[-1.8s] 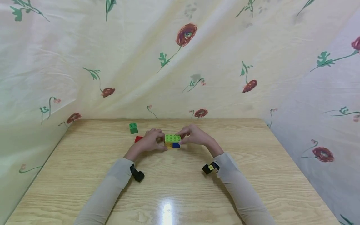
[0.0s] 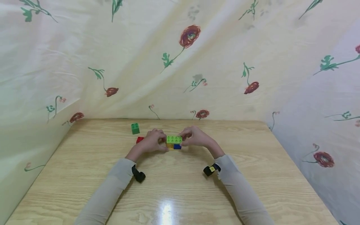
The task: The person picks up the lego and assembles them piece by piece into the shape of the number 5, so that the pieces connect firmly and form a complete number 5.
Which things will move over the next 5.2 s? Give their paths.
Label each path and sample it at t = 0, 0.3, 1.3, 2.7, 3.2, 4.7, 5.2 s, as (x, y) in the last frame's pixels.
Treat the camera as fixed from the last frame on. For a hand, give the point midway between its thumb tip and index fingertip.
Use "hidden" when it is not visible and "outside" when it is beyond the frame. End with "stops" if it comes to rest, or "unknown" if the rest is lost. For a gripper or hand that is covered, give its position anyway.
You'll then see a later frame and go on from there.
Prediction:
left hand: (173, 148) (173, 147) (148, 120) (140, 129) (140, 130) (141, 128) (142, 127)

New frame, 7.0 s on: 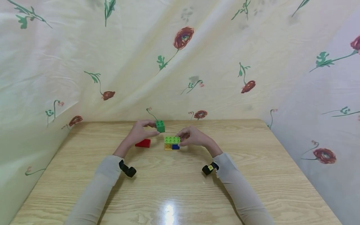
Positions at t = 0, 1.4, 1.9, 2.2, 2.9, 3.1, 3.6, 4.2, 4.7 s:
dark green square lego brick: (160, 126) (168, 132) (168, 133) (169, 133) (170, 135) (170, 135) (169, 136) (169, 137) (169, 139)
left hand: (164, 130) (172, 135) (172, 136) (173, 136) (173, 137) (173, 138) (173, 138) (173, 139) (173, 141)

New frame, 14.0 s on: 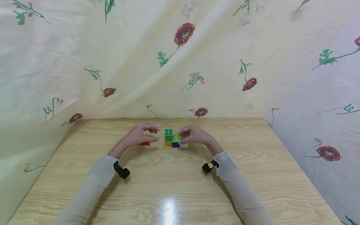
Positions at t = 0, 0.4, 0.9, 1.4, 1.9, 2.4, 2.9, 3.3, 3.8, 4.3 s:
red rectangular lego brick: (145, 144) (145, 144) (145, 144) (143, 141) (143, 141) (143, 141) (144, 141) (145, 139) (147, 132) (152, 125)
left hand: (164, 135) (155, 136) (147, 138) (144, 139) (143, 140) (143, 141) (144, 141) (147, 139) (149, 134) (154, 128)

